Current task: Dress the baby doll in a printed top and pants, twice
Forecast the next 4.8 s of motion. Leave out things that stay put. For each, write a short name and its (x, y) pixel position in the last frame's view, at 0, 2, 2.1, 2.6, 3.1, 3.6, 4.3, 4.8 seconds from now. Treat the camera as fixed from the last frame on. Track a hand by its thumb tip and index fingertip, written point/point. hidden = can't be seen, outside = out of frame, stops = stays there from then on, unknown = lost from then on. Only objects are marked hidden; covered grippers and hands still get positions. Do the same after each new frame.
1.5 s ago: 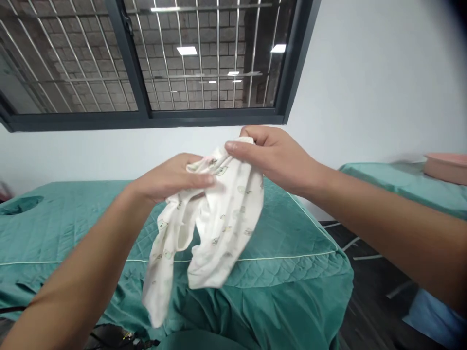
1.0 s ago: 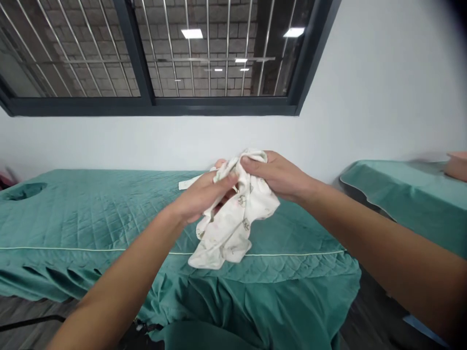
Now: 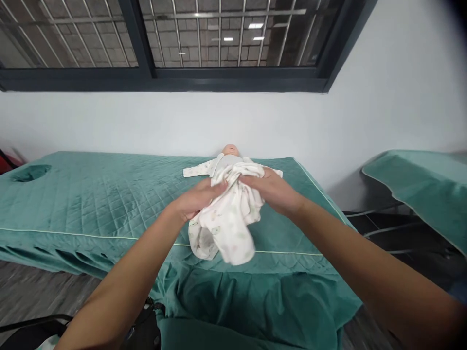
white printed baby pants: (230, 209) (233, 211) (233, 210) (230, 203) (226, 199) stops
left hand: (234, 182)/(239, 184) (240, 202)/(242, 197) (239, 195)/(239, 190) (233, 187)/(229, 184) (226, 186)/(225, 182) (223, 183)/(219, 184) (225, 187)/(225, 185) (229, 190)/(228, 185)

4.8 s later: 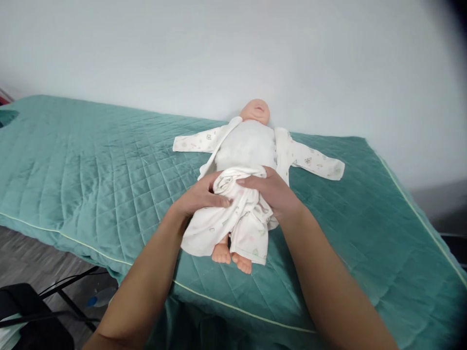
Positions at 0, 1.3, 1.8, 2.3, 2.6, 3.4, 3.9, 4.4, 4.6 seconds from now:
white printed baby pants: (232, 214) (245, 244) (235, 240) (234, 237) (229, 230) (229, 211) (232, 226) (234, 221) (237, 220)
left hand: (233, 199)/(236, 183) (241, 275)/(238, 262) (207, 251)/(203, 254) (205, 224)/(202, 221) (202, 201)/(201, 198) (205, 179)/(205, 173) (212, 221)/(206, 229) (213, 201)/(201, 214) (211, 199)/(199, 213)
right hand: (234, 180)/(230, 177) (241, 208)/(232, 208) (236, 213)/(233, 213) (236, 216)/(233, 211) (233, 217)/(226, 205) (234, 187)/(236, 184) (230, 215)/(229, 209) (235, 198)/(230, 198) (234, 195)/(230, 193)

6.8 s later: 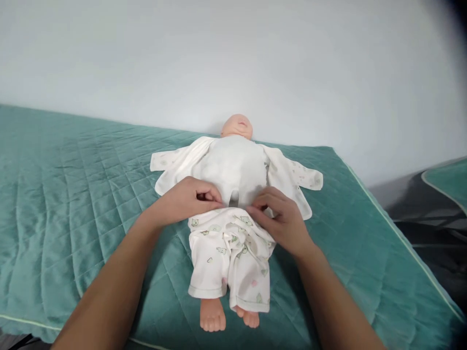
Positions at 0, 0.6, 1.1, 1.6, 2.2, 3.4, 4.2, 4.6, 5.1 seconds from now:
white printed baby pants: (231, 251) (229, 261) (231, 245) (233, 235) (234, 235) (235, 232) (233, 237) (232, 234) (233, 226)
baby doll: (235, 167) (235, 167) (235, 167) (235, 167) (235, 167) (235, 162) (234, 162) (234, 162) (234, 148)
left hand: (224, 206)/(218, 208) (217, 231)/(210, 225) (218, 186)/(206, 189) (209, 173)/(201, 180) (205, 194)/(202, 186) (208, 184)/(211, 174) (215, 186)/(210, 183) (219, 175)/(210, 180) (221, 152)/(213, 156)
right hand: (252, 205)/(256, 211) (235, 251)/(258, 241) (253, 216)/(263, 219) (275, 185)/(277, 185) (265, 196)/(268, 186) (260, 190)/(263, 185) (255, 198)/(262, 194) (255, 188)/(261, 191) (254, 164)/(261, 169)

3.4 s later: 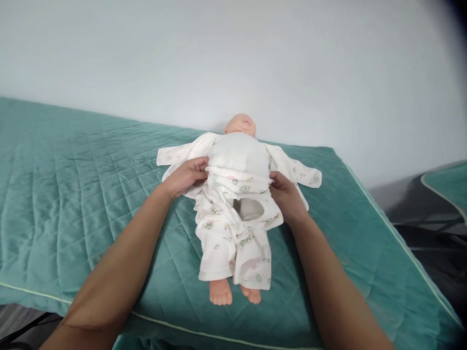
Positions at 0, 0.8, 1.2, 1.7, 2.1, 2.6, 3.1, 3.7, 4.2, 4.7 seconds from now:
baby doll: (238, 157) (237, 157) (237, 157) (237, 144) stops
left hand: (212, 178)/(215, 169) (219, 179)/(214, 176) (223, 169)/(214, 173) (225, 148)/(217, 152) (218, 160)/(213, 162) (217, 164)/(210, 166) (207, 158)/(203, 160) (212, 164)/(207, 165) (210, 174)/(211, 166) (210, 165)/(210, 164)
right hand: (260, 184)/(264, 180) (256, 192)/(262, 188) (257, 182)/(262, 185) (256, 160)/(262, 165) (261, 164)/(261, 168) (258, 171)/(269, 180) (264, 173)/(268, 172) (262, 180)/(259, 176) stops

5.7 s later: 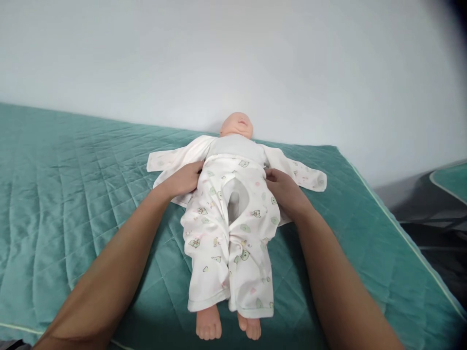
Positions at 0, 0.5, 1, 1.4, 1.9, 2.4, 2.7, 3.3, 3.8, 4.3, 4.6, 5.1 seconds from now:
white printed baby pants: (230, 229) (230, 229) (232, 228) (234, 229) (234, 234) (231, 232) (231, 230) (230, 232) (232, 232) (235, 234) (235, 238) (233, 241)
left hand: (204, 176)/(214, 175) (205, 175)/(208, 173) (213, 179)/(216, 176) (216, 176)/(220, 167) (214, 177)/(221, 163) (219, 178)/(221, 173) (217, 177)/(222, 172) (223, 173)/(225, 166) (222, 171)/(224, 166) (224, 173)/(226, 170) (223, 176)/(225, 169) (223, 165)/(224, 163)
right hand: (256, 181)/(258, 179) (261, 181)/(261, 184) (254, 180)/(253, 179) (254, 174)/(251, 172) (261, 181)/(256, 172) (255, 185)/(255, 177) (251, 180)/(251, 173) (256, 180)/(253, 178) (255, 178)/(252, 179) (252, 176)/(249, 173) (250, 180)/(246, 178) (253, 175)/(251, 180)

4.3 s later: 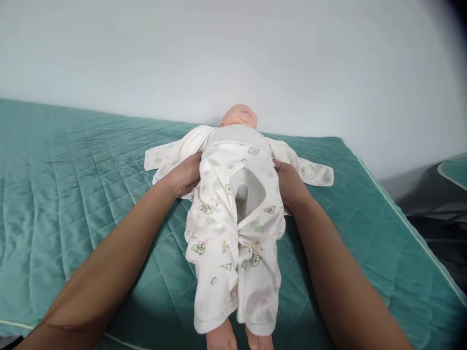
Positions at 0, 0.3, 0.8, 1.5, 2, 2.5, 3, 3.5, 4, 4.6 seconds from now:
white printed baby pants: (236, 229) (236, 234) (234, 236) (238, 234) (235, 236) (234, 241) (234, 236) (234, 229) (232, 227) (235, 223)
left hand: (224, 166)/(226, 163) (223, 169)/(226, 162) (223, 158)/(224, 155) (222, 161)/(225, 157) (213, 150)/(213, 150) (229, 165)/(223, 159) (231, 152)/(226, 153) (236, 137)/(231, 135) (230, 136)/(221, 139) (225, 131)/(217, 134)
right hand: (254, 168)/(250, 166) (251, 173)/(247, 171) (255, 168)/(252, 174) (274, 161)/(268, 157) (261, 163)/(266, 160) (254, 168)/(257, 168) (257, 155)/(254, 167) (255, 155)/(258, 157) (258, 146)/(259, 155) (257, 137)/(260, 147)

